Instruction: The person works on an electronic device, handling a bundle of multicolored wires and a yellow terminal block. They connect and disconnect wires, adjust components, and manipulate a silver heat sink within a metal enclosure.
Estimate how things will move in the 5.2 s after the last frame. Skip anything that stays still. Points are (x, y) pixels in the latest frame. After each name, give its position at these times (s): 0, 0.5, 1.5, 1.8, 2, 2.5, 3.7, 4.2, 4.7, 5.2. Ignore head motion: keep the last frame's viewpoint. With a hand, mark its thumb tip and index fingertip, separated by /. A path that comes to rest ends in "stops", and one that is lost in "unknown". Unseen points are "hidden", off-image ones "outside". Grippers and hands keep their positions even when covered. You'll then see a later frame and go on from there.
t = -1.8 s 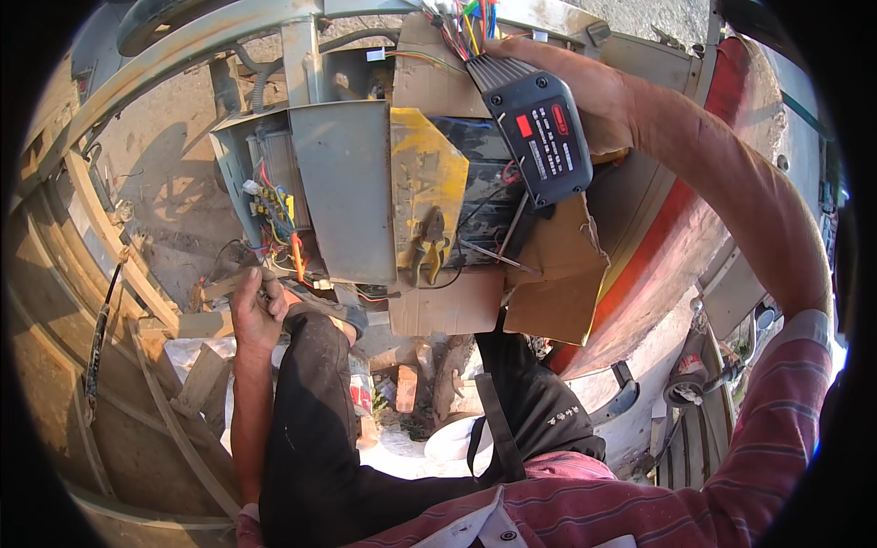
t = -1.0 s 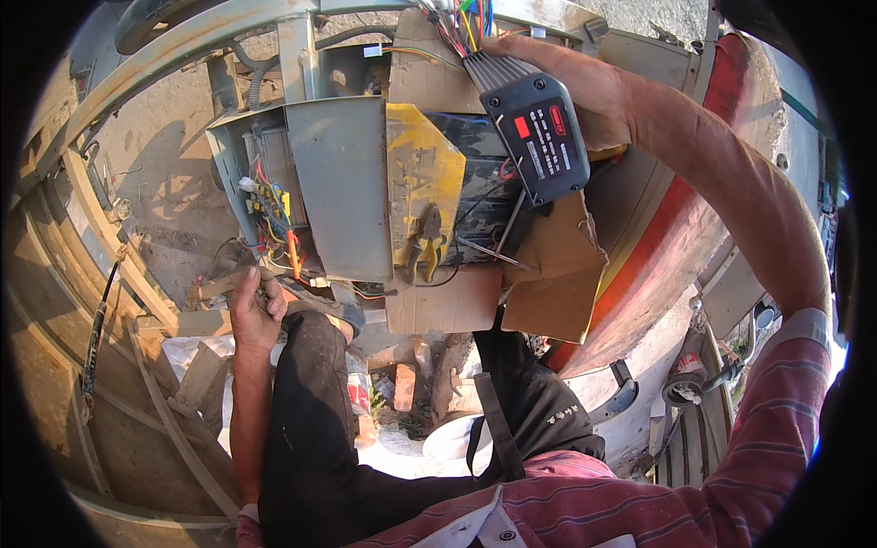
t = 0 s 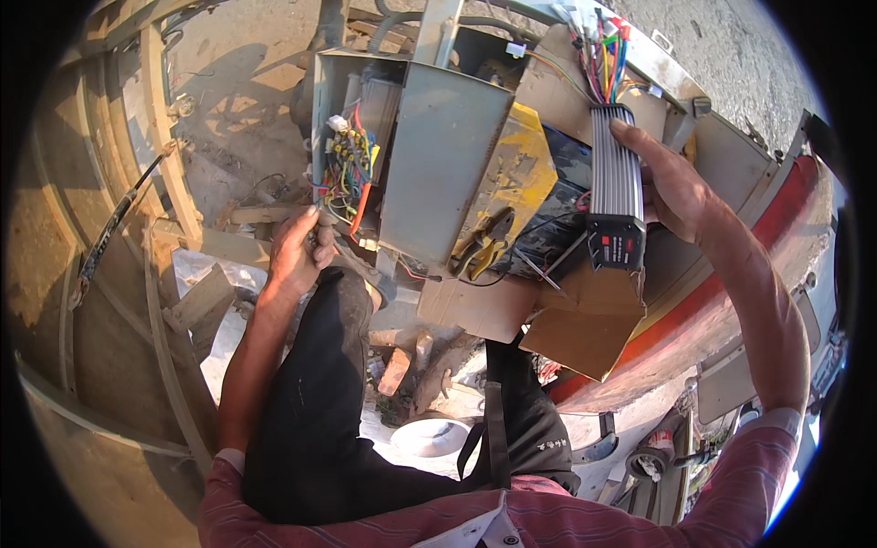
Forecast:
silver finned controller with black end cap and bright connectors: (617, 181) (583, 205) (539, 232) stops
yellow terminal block: (351, 156) (351, 156) (351, 156) (351, 156) (351, 156) (353, 138) (349, 147) stops
left hand: (308, 209)/(322, 223) (311, 199)/(332, 202) (312, 187)/(333, 188) (324, 181)/(338, 180) (337, 173)/(346, 171) (346, 171)/(350, 164) (369, 211)/(373, 209) (350, 191)/(361, 203) (419, 241)/(403, 200) (433, 277)/(425, 222)
right hand: (618, 125)/(598, 162) (579, 202)/(621, 142) (582, 226)/(613, 179) (418, 197)/(436, 155) (373, 167)/(397, 130) (364, 150)/(387, 128) (406, 223)/(374, 207) (394, 200)/(388, 183) (402, 153)/(366, 171) (391, 149)/(357, 171)

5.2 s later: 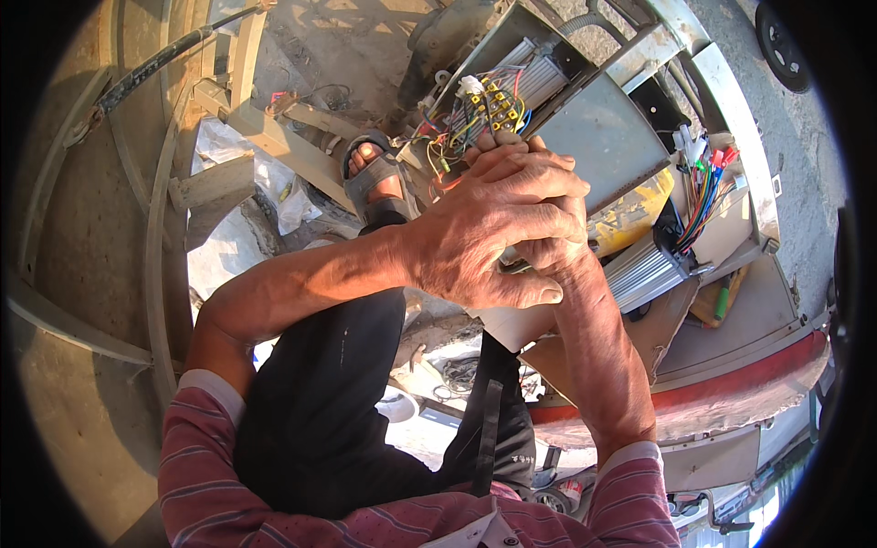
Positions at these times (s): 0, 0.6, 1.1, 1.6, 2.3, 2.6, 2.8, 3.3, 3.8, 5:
left hand: (550, 289)/(574, 237) (486, 155)/(473, 141) (474, 139)/(469, 129) (473, 128)/(459, 115) (469, 112)/(469, 119) (468, 108)/(468, 116) (466, 110)/(465, 116) (447, 114)/(447, 118) (456, 122)/(458, 122) (473, 120)/(469, 115)
right hand: (543, 137)/(499, 137) (555, 121)/(541, 138) (533, 109)/(544, 109) (511, 106)/(529, 99) (521, 107)/(535, 102) stops

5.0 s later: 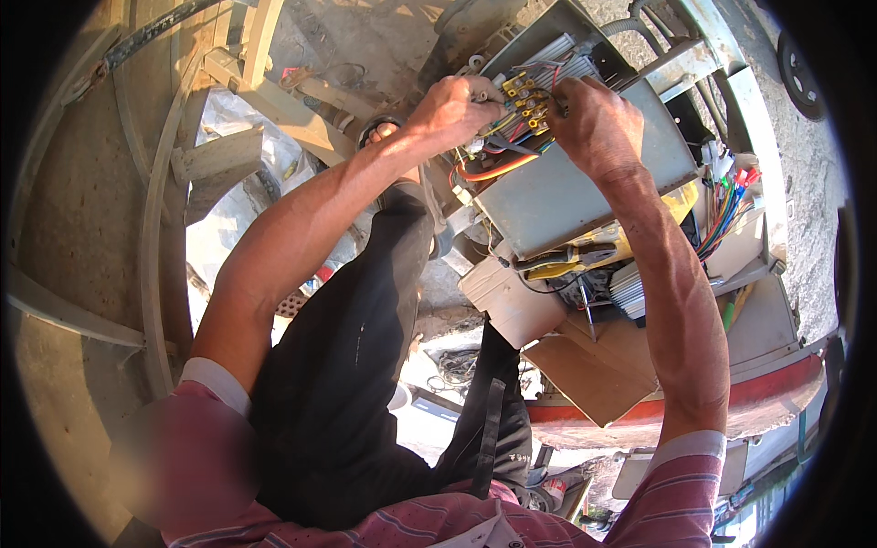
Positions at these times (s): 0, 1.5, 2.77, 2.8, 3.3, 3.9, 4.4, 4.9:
left hand: (502, 109)/(497, 104) (506, 114)/(502, 104) (498, 121)/(503, 114) (501, 120)/(505, 114) (513, 127)/(510, 118) (518, 117)/(510, 115) stops

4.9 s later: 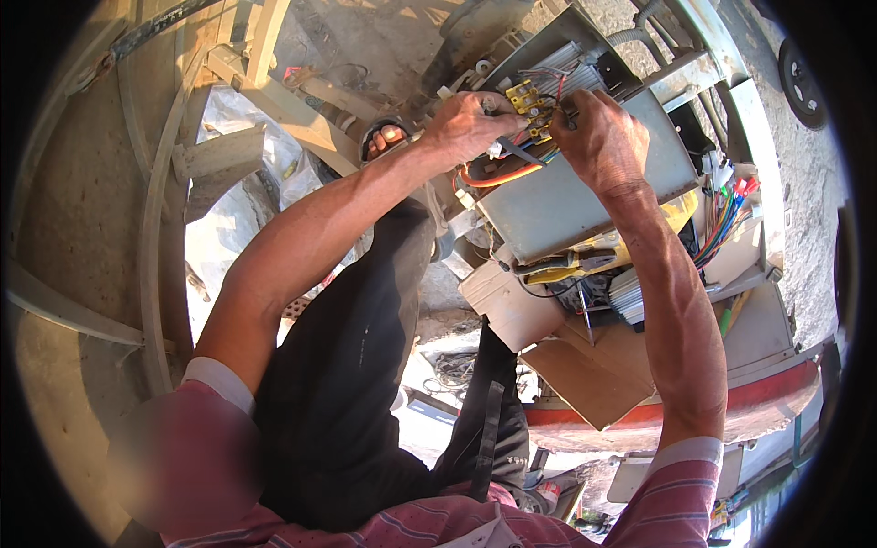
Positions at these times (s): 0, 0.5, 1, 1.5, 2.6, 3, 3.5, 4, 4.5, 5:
right hand: (560, 113)/(571, 106) (562, 113)/(567, 109) (559, 113)/(571, 107) (561, 106)/(570, 105) (556, 117)/(566, 120) (553, 124)/(565, 128) stops

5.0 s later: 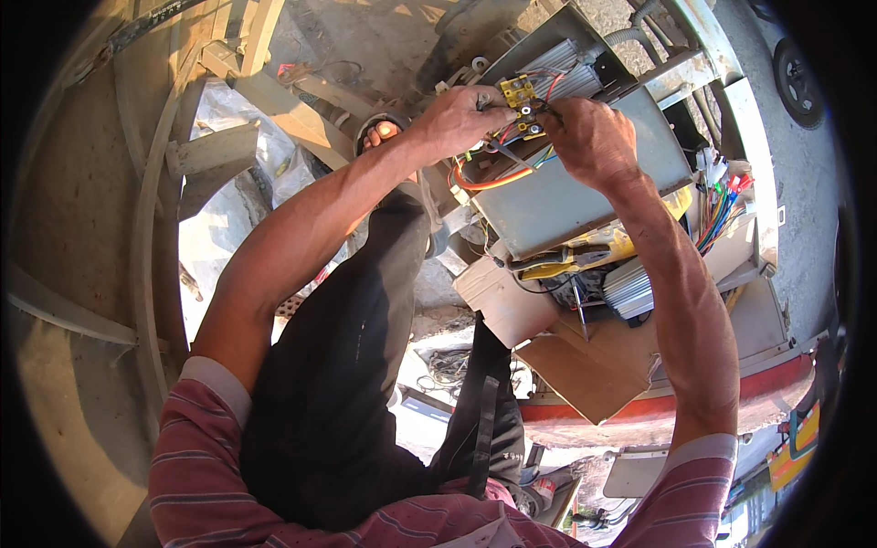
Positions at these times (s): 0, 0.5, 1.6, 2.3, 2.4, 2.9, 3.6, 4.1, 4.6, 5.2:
left hand: (515, 117)/(506, 117) (514, 118)/(507, 119) (501, 119)/(496, 114) (505, 128)/(500, 125) (509, 129)/(504, 125) (525, 136)/(517, 127) (514, 135)/(507, 125) (515, 148)/(506, 141) (496, 147)/(495, 140) (473, 163)/(471, 143)
right hand: (544, 117)/(559, 128) (542, 118)/(559, 126) (540, 113)/(556, 119) (551, 101)/(556, 107) (555, 103)/(561, 110) (561, 125)/(583, 145) (564, 121)/(583, 150) (563, 123)/(586, 152) (562, 121)/(587, 153) (559, 133)/(585, 157)

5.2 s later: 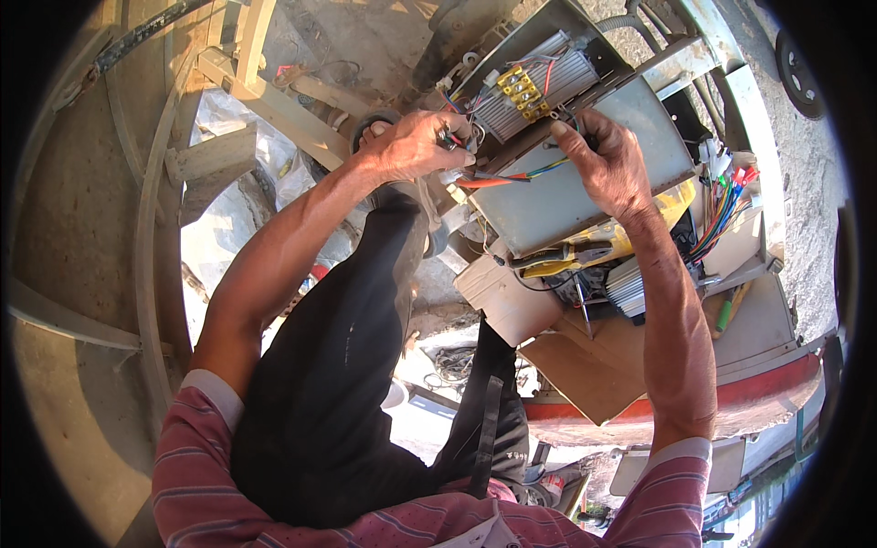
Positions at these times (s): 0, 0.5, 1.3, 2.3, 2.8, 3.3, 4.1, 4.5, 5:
silver finned controller with tangled wires and white plugs: (534, 88) (534, 88) (533, 87) (522, 103) (487, 116) (458, 138) (469, 131) (466, 133) (448, 128)
yellow terminal block: (523, 93) (523, 93) (523, 91) (528, 94) (531, 90) (526, 81) (529, 75) stops
left hand: (469, 160)/(467, 140) (462, 152)/(465, 144) (444, 128)/(450, 137) (359, 112)/(378, 144) (308, 59)/(326, 105) (352, 34)/(346, 69) (375, 86)/(376, 66) (417, 159)/(394, 115) (418, 143)/(405, 110)
right hand: (555, 127)/(583, 151) (549, 138)/(579, 153) (552, 146)/(572, 153) (556, 148)/(573, 158) (554, 149)/(567, 150) (553, 152)/(558, 143) (549, 149)/(586, 165) (549, 149)/(575, 155) (552, 153)/(562, 149)

